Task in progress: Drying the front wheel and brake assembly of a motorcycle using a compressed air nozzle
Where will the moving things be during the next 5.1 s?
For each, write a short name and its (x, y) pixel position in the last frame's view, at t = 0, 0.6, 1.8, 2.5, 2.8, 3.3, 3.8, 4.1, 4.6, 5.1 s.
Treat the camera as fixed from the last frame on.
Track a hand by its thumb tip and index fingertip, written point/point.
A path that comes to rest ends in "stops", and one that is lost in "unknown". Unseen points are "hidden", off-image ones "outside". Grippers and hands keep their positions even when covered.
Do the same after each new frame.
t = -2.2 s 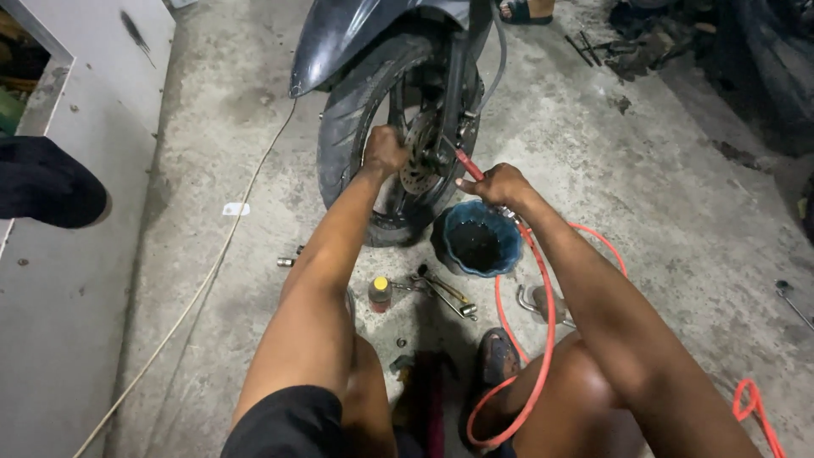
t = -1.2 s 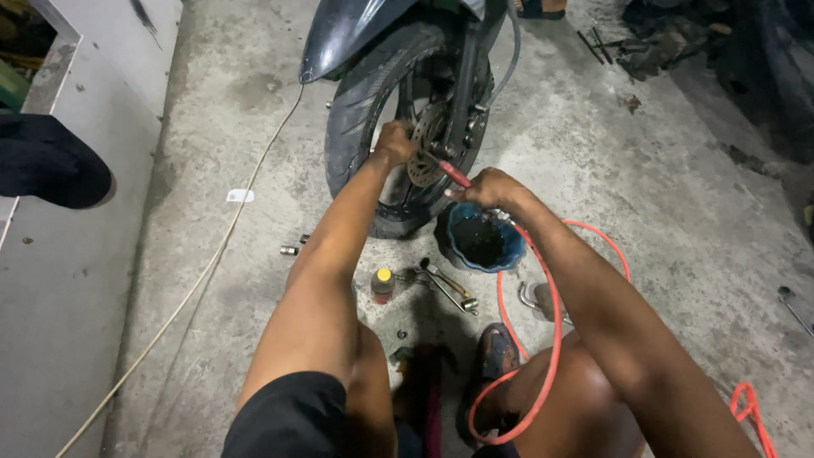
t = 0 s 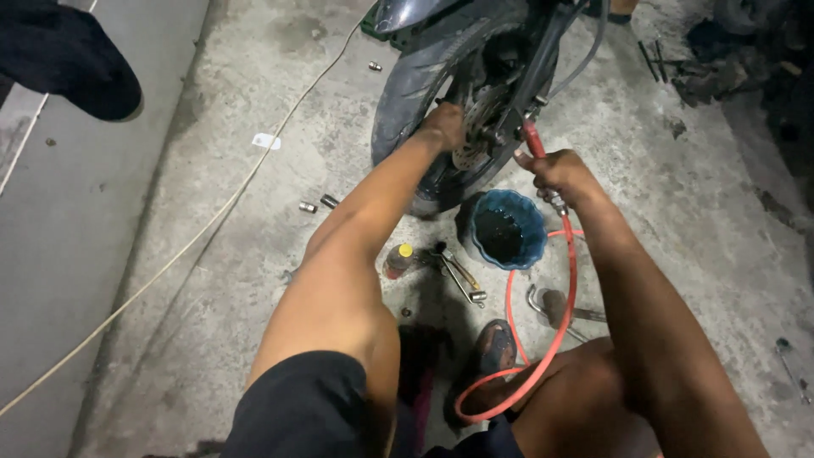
red air blow gun with orange hose: (534, 141) (568, 149) (558, 150) (540, 158) (517, 157) (517, 152) (532, 150) (524, 147) (543, 140) (561, 149)
motorcycle front wheel with brake disc: (455, 108) (463, 111) (462, 107) (479, 116) (456, 124) (459, 123) (467, 124) (480, 126) stops
left hand: (463, 128)/(458, 130) (465, 144)/(458, 137) (469, 136)/(459, 124) (435, 111)/(460, 67) (418, 111)/(379, 88) (430, 117)/(385, 100) (446, 130)/(397, 112) (470, 139)/(410, 120) (481, 138)/(422, 114) (481, 133)/(431, 128)
right hand: (520, 156)/(533, 177) (551, 156)/(555, 176) (545, 165)/(545, 182) (522, 178)/(543, 179) (530, 174)/(533, 175) (524, 173)/(531, 174) (539, 175)/(543, 173) (535, 171)/(539, 170) (539, 164)/(550, 167) (559, 176)/(571, 179)

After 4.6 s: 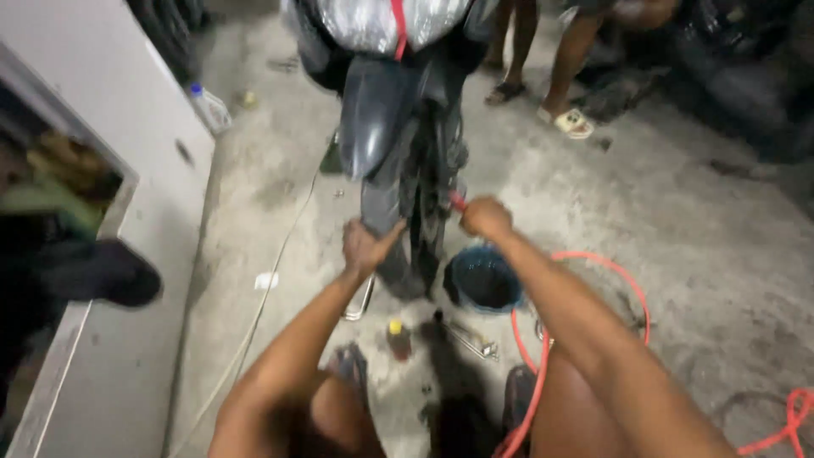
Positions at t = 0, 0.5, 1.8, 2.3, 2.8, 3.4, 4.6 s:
red air blow gun with orange hose: (459, 204) (476, 204) (474, 196) (471, 200) (468, 209) stops
motorcycle front wheel with brake disc: (404, 210) (406, 212) (421, 218) stops
left hand: (404, 221)/(360, 221) (402, 218)/(370, 229) (422, 223)/(399, 227) (421, 223)/(400, 229) (416, 219)/(396, 225) (402, 211)/(390, 224) (387, 215)/(380, 229)
right hand: (464, 221)/(477, 220) (483, 224)/(497, 222) (481, 216)/(493, 212) (479, 223)/(493, 217) (474, 229)/(489, 221) (476, 224)/(489, 217) (477, 221)/(483, 220)

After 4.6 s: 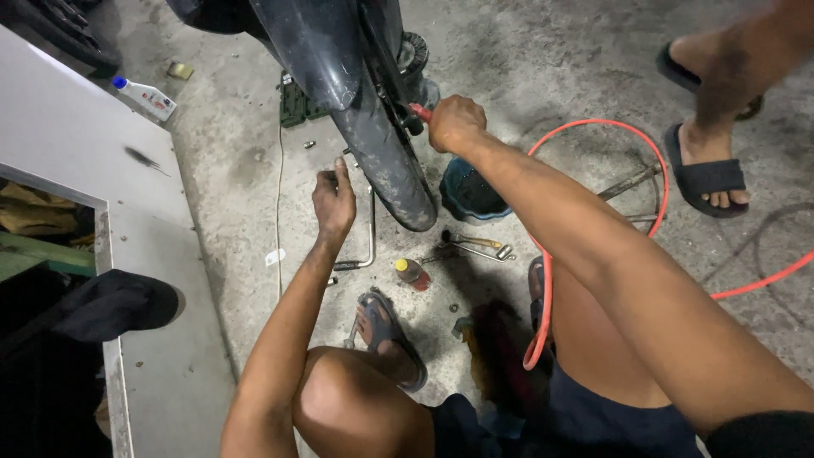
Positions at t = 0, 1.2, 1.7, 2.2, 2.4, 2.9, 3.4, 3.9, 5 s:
red air blow gun with orange hose: (422, 114) (429, 130) (434, 116) (441, 100) (438, 105) (434, 110) (420, 112) (429, 127) (432, 111)
right hand: (441, 129)/(449, 125) (446, 150)/(455, 131) (446, 132)/(461, 118) (457, 120)/(473, 111) (453, 125)/(468, 113) (445, 131)/(461, 116) (440, 131)/(447, 124) (444, 146)/(456, 130) (449, 135)/(458, 121)

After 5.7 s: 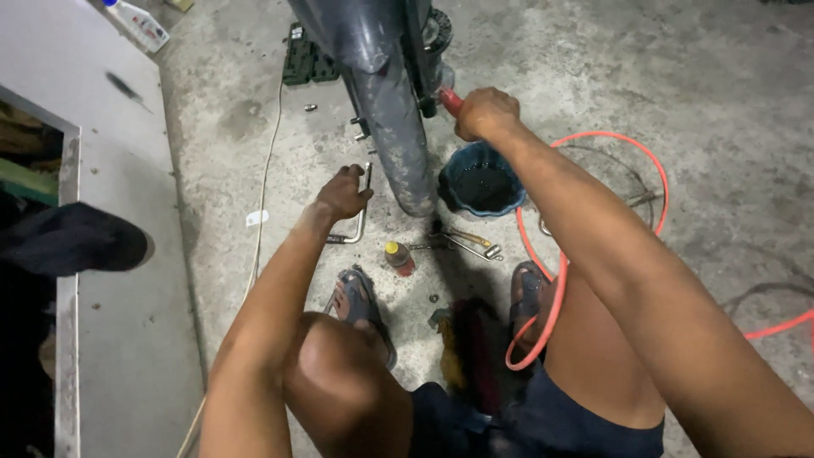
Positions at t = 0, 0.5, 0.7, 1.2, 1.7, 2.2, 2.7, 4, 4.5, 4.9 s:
red air blow gun with orange hose: (452, 102) (489, 72) (422, 143) (388, 177) (402, 175) (388, 158) stops
motorcycle front wheel with brake disc: (396, 131) (401, 118) (406, 119) (404, 105) (406, 104) (410, 107) (411, 104) (405, 100) stops
left hand: (372, 190)/(362, 173) (408, 177)/(410, 168) (402, 169)/(404, 143) (358, 87)/(369, 118) (368, 73)/(374, 101) (361, 121)/(366, 117) (372, 120)/(371, 116) (361, 144)/(361, 115) stops
right hand: (464, 130)/(477, 116) (481, 113)/(521, 131) (414, 186)/(437, 191) (368, 192)/(388, 177) (382, 189)/(391, 160) (373, 171)/(389, 187) (378, 164)/(391, 186) stops

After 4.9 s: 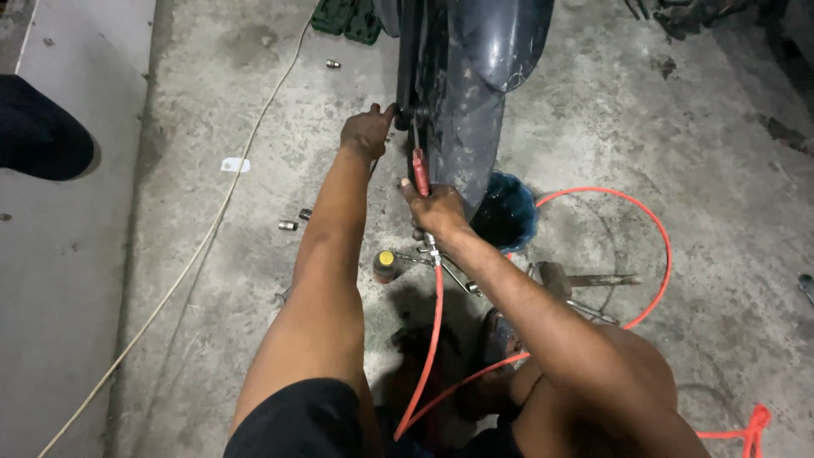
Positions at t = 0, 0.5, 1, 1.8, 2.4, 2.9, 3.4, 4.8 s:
red air blow gun with orange hose: (421, 174) (422, 172) (418, 171) (427, 173) (481, 223) (569, 152) (552, 140) (519, 120)
motorcycle front wheel with brake disc: (459, 121) (459, 121) (447, 125) (449, 117) (459, 129) (552, 149) (481, 110) (550, 142)
left hand: (376, 141)/(391, 108) (399, 129)/(401, 104) (423, 84)/(416, 102) (424, 92)/(416, 95) (437, 119)/(428, 124) (517, 168)/(448, 117) (377, 113)/(372, 95) (525, 104)/(455, 64)
right hand: (410, 181)/(414, 203) (401, 178)/(412, 201) (396, 178)/(415, 200) (405, 183)/(413, 206) (466, 250)/(465, 253) (544, 183)/(557, 196) (531, 158)/(554, 170) (505, 143)/(529, 146)

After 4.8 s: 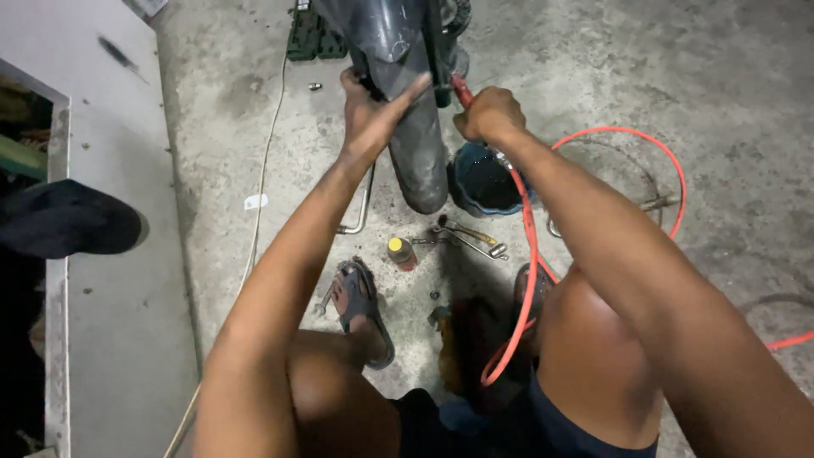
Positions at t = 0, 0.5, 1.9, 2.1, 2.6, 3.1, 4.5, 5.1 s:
red air blow gun with orange hose: (463, 93) (456, 102) (458, 93) (457, 94) (447, 104) (456, 101) (444, 100) (440, 101)
motorcycle front wheel with brake disc: (410, 117) (409, 118) (400, 117) (393, 116) (393, 122) (398, 117) (383, 116) (381, 118)
left hand: (437, 82)/(373, 67) (439, 93)/(373, 76) (428, 140)/(387, 111) (416, 183)/(382, 140) (412, 109)/(358, 76) (412, 110)/(351, 83) (411, 123)/(355, 93) (408, 125)/(353, 93)
right hand: (455, 118)/(483, 113) (444, 117)/(470, 123) (459, 117)/(472, 119) (458, 119)/(472, 118) (453, 133)/(465, 123) (456, 123)/(470, 122) (439, 120)/(460, 120) (439, 120)/(448, 125)

